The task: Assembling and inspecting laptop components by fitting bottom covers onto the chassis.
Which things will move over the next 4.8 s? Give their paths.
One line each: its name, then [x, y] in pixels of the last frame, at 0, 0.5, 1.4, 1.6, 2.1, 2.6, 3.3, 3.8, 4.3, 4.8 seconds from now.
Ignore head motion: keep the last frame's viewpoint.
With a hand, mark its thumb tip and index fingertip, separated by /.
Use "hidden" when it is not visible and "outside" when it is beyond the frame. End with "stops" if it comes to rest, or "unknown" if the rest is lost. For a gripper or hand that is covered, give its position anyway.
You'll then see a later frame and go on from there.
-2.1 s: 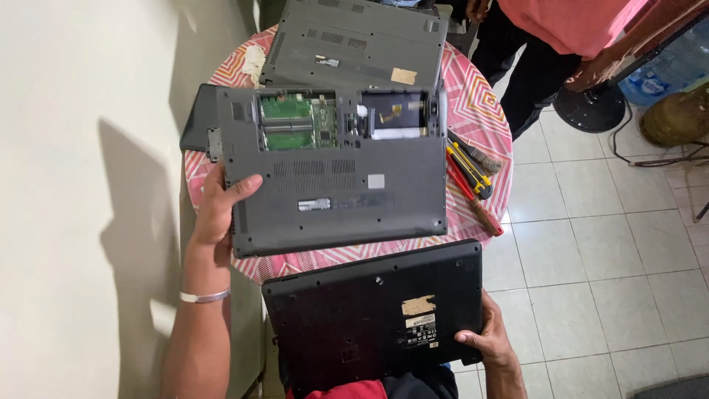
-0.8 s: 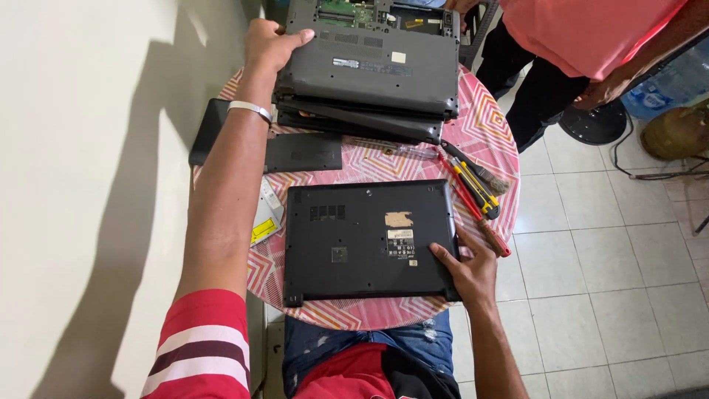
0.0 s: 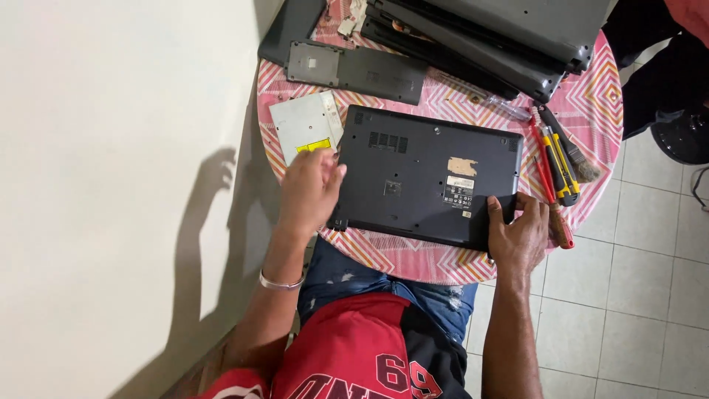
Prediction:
black laptop with torn sticker: [427, 177] [424, 173] [436, 173] [435, 174] [420, 179] [425, 211] [438, 247] [415, 216] [423, 195] [425, 196]
silver optical drive with yellow label: [307, 126] [307, 126] [307, 126] [307, 126] [307, 126] [307, 126] [307, 126] [307, 126] [314, 143] [315, 141]
left hand: [344, 166]/[333, 153] [353, 181]/[331, 165] [370, 188]/[346, 148] [372, 191]/[352, 155] [360, 203]/[353, 158] [329, 171]/[335, 166] [349, 181]/[354, 180] [328, 161]/[323, 156] [311, 184]/[293, 119] [311, 179]/[289, 120]
right hand: [488, 202]/[511, 201] [484, 206]/[513, 199] [501, 212]/[514, 210] [501, 217]/[513, 208] [497, 227]/[511, 216] [501, 259]/[512, 242] [517, 285]/[532, 291] [521, 258]/[524, 245] [528, 224]/[525, 227] [523, 235]/[516, 240]

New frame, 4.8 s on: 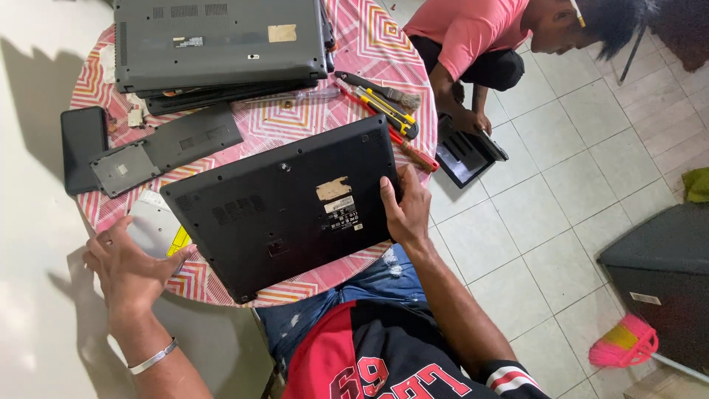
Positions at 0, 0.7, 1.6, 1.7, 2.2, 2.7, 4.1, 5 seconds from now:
black laptop with torn sticker: [286, 205] [284, 206] [282, 205] [282, 203] [287, 205] [287, 207] [284, 220] [293, 210]
silver optical drive with yellow label: [158, 225] [155, 219] [155, 223] [156, 222] [156, 221] [157, 223] [130, 156] [125, 161]
left hand: [190, 255]/[127, 221] [192, 243]/[133, 223] [191, 246]/[136, 227] [191, 245]/[137, 228] [184, 244]/[136, 230] [184, 246]/[134, 232] [89, 166]/[84, 162] [212, 229]/[207, 218]
right hand: [383, 181]/[389, 185] [381, 181]/[387, 187] [380, 182]/[379, 180] [379, 180]/[379, 181] [374, 184]/[381, 170] [373, 187]/[383, 166] [392, 351]/[385, 349] [373, 194]/[383, 167]

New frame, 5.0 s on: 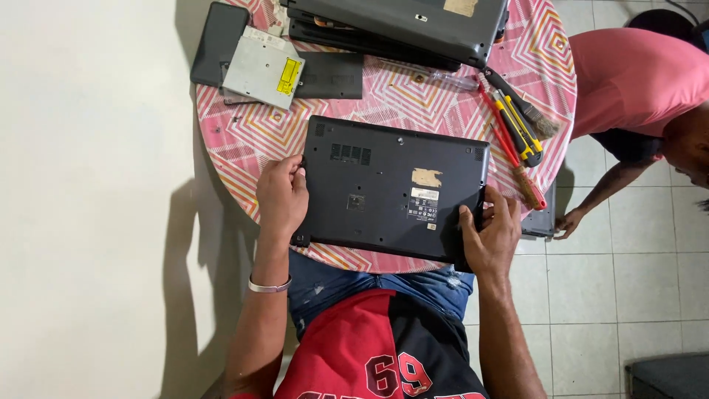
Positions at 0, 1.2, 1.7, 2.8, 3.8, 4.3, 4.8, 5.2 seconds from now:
black laptop with torn sticker: [393, 191] [387, 204] [383, 205] [383, 225] hidden hidden hidden hidden
gray laptop with square tan sticker: [393, 20] [393, 20] [393, 20] [410, 73] [376, 210] [381, 207] stops
silver optical drive with yellow label: [264, 69] [264, 69] [264, 69] [264, 69] [264, 69] [284, 100] [281, 118] [281, 118]
black smartphone: [218, 43] [218, 43] [218, 43] [218, 43] [218, 43] [218, 43] [217, 50] [200, 45]
left hand: [301, 173]/[300, 159] [316, 191]/[301, 166] [321, 182]/[288, 162] [298, 118]/[288, 105] [278, 210]/[263, 208] [265, 106]/[248, 92] [226, 71]/[197, 54] [214, 60]/[185, 51]
right hand: [463, 209]/[485, 188] [446, 202]/[471, 185] [445, 195]/[470, 183] [493, 159]/[492, 148] [459, 248]/[474, 247] [462, 241]/[481, 244] [451, 242]/[471, 230] [452, 239]/[464, 231]

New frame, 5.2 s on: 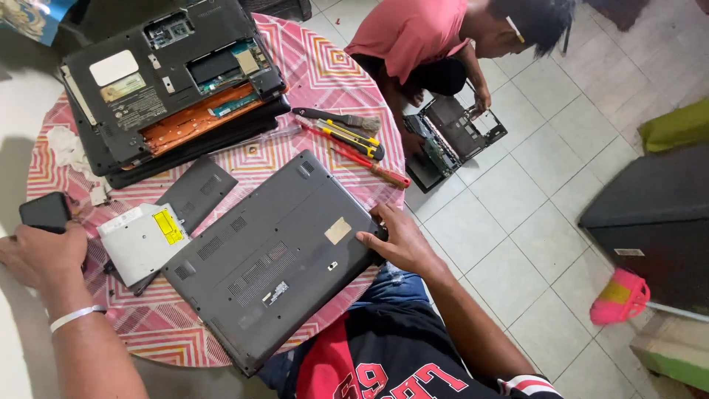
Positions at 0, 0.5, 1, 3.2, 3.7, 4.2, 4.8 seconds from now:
silver optical drive with yellow label: [144, 242] [144, 242] [144, 242] [124, 233] [121, 235] [122, 243] [110, 250]
black smartphone: [47, 218] [55, 220] [46, 235] [26, 238] stops
left hand: [70, 221]/[36, 233] [85, 225]/[30, 230] [105, 259]/[54, 253] [124, 255]/[83, 262] [118, 255]/[80, 265] [129, 260]/[100, 273] [119, 263]/[97, 277]

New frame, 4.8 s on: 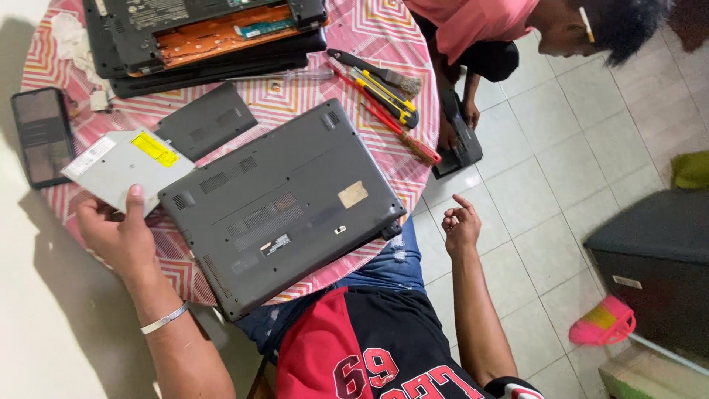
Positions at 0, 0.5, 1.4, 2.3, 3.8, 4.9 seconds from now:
black laptop with orange battery bay: [211, 24] [211, 24] outside [186, 30] [155, 170] [278, 224]
silver optical drive with yellow label: [127, 170] [125, 171] [135, 147] stops
left hand: [135, 185]/[109, 196] [108, 180]/[102, 181] [163, 53]/[168, 70] [183, 142]/[185, 126] [164, 243]/[158, 229] [264, 284]/[261, 272]
right hand: [458, 213]/[456, 195] [448, 166]/[436, 158] [341, 5]/[339, 22] [359, 57]/[351, 53] [312, 138]/[307, 111] [375, 197]/[393, 177]

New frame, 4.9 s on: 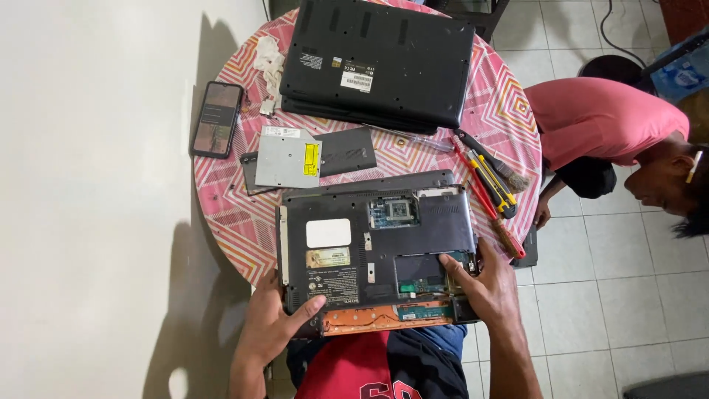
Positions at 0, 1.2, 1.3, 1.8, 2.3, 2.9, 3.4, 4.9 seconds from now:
gray laptop with square tan sticker: [371, 182] [371, 182] [371, 182] [376, 186] [424, 62] hidden hidden hidden
black laptop with orange battery bay: [379, 259] [368, 256] [370, 258] [382, 259] [398, 143] [390, 30] [395, 32] [393, 64]
left hand: [321, 300]/[318, 286] [253, 243]/[265, 256] [249, 241]/[266, 253] [271, 226]/[281, 242] [270, 121]/[285, 126] outside outside/[305, 2] [305, 68]/[301, 84]
right hand: [443, 260]/[462, 248] [445, 240]/[447, 254] [445, 242]/[447, 256] [454, 243]/[455, 246] [511, 138]/[488, 132] [489, 13]/[467, 35] [487, 26]/[472, 44] [477, 98]/[480, 66]

